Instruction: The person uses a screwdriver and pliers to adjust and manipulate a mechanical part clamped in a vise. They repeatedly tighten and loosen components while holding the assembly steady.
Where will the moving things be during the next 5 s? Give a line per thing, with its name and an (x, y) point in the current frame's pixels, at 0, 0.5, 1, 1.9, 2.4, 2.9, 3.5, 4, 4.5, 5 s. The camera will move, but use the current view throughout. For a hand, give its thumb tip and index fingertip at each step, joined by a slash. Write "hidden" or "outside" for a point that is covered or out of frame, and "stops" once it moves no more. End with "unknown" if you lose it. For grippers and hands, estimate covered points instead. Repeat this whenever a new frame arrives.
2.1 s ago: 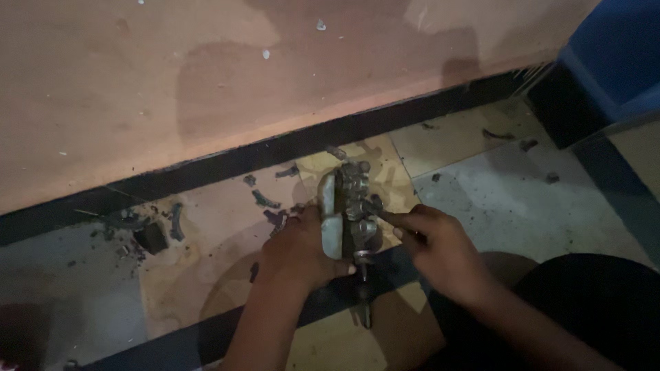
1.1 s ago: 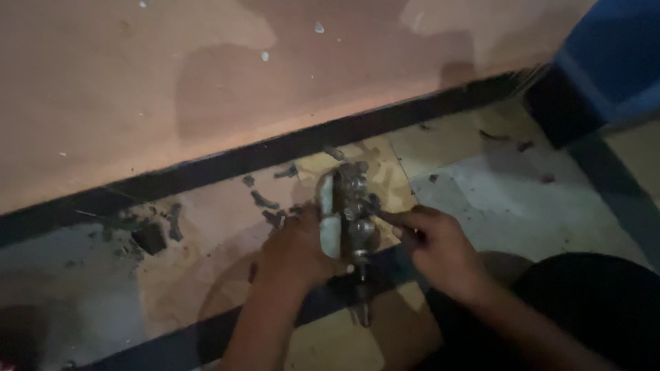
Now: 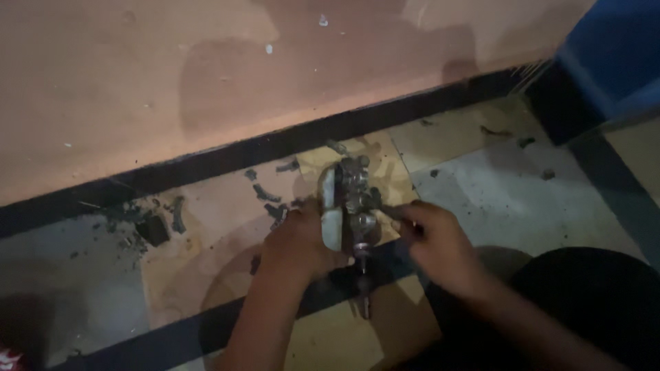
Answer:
right hand: (400, 243)/(388, 221) (404, 239)/(387, 221) (409, 237)/(396, 226) (397, 229)/(390, 220) (393, 226)/(380, 215) (396, 227)/(383, 216) (397, 234)/(388, 226) (403, 242)/(385, 223) (397, 227)/(387, 219) (393, 230)/(383, 220)

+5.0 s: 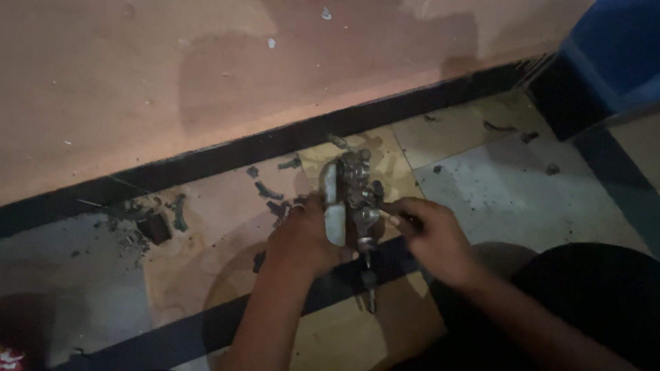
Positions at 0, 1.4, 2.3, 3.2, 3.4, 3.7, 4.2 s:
orange-handled pliers: (414, 222) (410, 215) (411, 211) (408, 207) (419, 217) (413, 218) (418, 224)

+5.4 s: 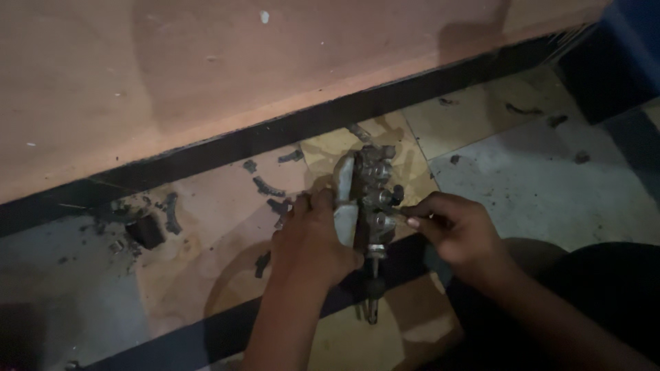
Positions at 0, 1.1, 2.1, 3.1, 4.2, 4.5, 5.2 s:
orange-handled pliers: (436, 222) (432, 209) (429, 219) (425, 220) (429, 226) (425, 226) (414, 244)
left hand: (358, 263)/(326, 198) (360, 267)/(325, 196) (359, 254)/(327, 195) (358, 262)/(329, 192) (355, 260)/(327, 184) (358, 266)/(330, 191) (356, 265)/(328, 190)
right hand: (415, 225)/(416, 225) (409, 215)/(412, 219) (416, 215)/(412, 207) (417, 216)/(415, 213) (420, 220)/(414, 213) (423, 229)/(421, 218) (402, 239)/(404, 227)

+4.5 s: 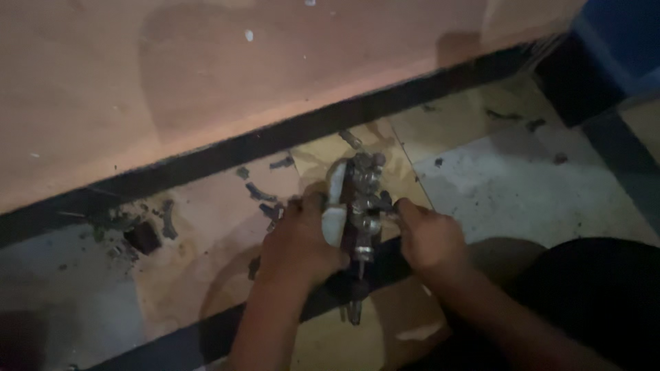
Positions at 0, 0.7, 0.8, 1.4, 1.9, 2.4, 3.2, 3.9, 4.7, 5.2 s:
orange-handled pliers: (410, 225) (401, 243) (402, 235) (401, 232) (401, 243) (405, 223) (409, 224) (406, 220) (417, 236) (402, 241)
right hand: (409, 228)/(407, 218) (389, 239)/(390, 227) (395, 237)/(396, 223) (396, 232)/(396, 225) (390, 241)/(393, 234) (402, 222)/(400, 223) (406, 224)/(402, 223) (404, 217)/(398, 216) (413, 192)/(403, 210) (390, 201)/(382, 224)

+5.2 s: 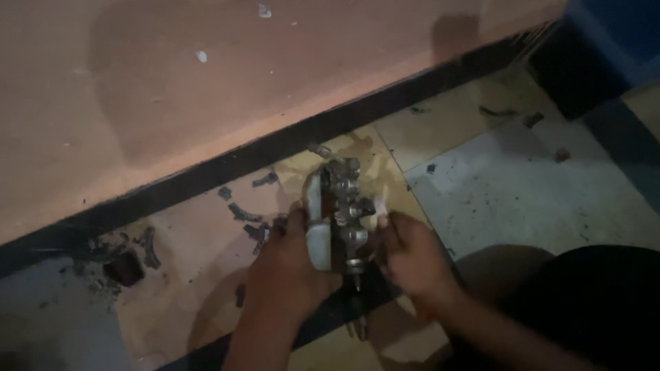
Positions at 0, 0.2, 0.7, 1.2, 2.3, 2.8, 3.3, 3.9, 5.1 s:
orange-handled pliers: (394, 257) (395, 262) (391, 248) (465, 217) (406, 263) (393, 265) (395, 270) (403, 276) (397, 266)
left hand: (339, 282)/(295, 199) (339, 280)/(298, 205) (338, 265)/(297, 202) (372, 224)/(327, 166) (356, 212)/(345, 204) (360, 218)/(350, 203) (357, 217)/(341, 203) (356, 222)/(345, 197) (351, 226)/(340, 193)
right hand: (379, 213)/(372, 238) (380, 212)/(374, 231) (383, 216)/(378, 228) (463, 167)/(449, 189) (389, 224)/(380, 237) (391, 236)/(383, 263) (383, 232)/(381, 259) (376, 238)/(368, 249) (385, 229)/(376, 249)

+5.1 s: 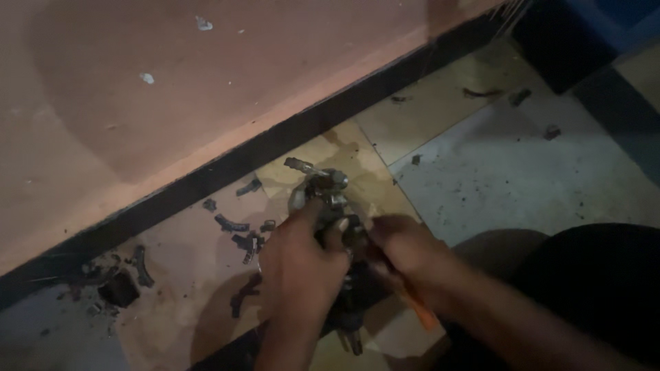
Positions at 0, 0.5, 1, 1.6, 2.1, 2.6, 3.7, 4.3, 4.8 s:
orange-handled pliers: (386, 266) (391, 276) (392, 276) (385, 264) (391, 284) (388, 273) (377, 273) (381, 277) (470, 219)
left hand: (332, 231)/(321, 197) (334, 231)/(320, 199) (333, 231)/(326, 206) (336, 233)/(326, 206) (331, 231)/(326, 204) (338, 241)/(333, 216) (336, 233)/(327, 205) (341, 240)/(335, 216) (338, 230)/(335, 210)
right hand: (371, 230)/(363, 251) (370, 228)/(361, 256) (372, 235)/(373, 252) (370, 236)/(371, 249) (374, 245)/(387, 262) (369, 245)/(376, 257) (365, 240)/(366, 256) (354, 238)/(356, 253) (445, 168)/(436, 197)

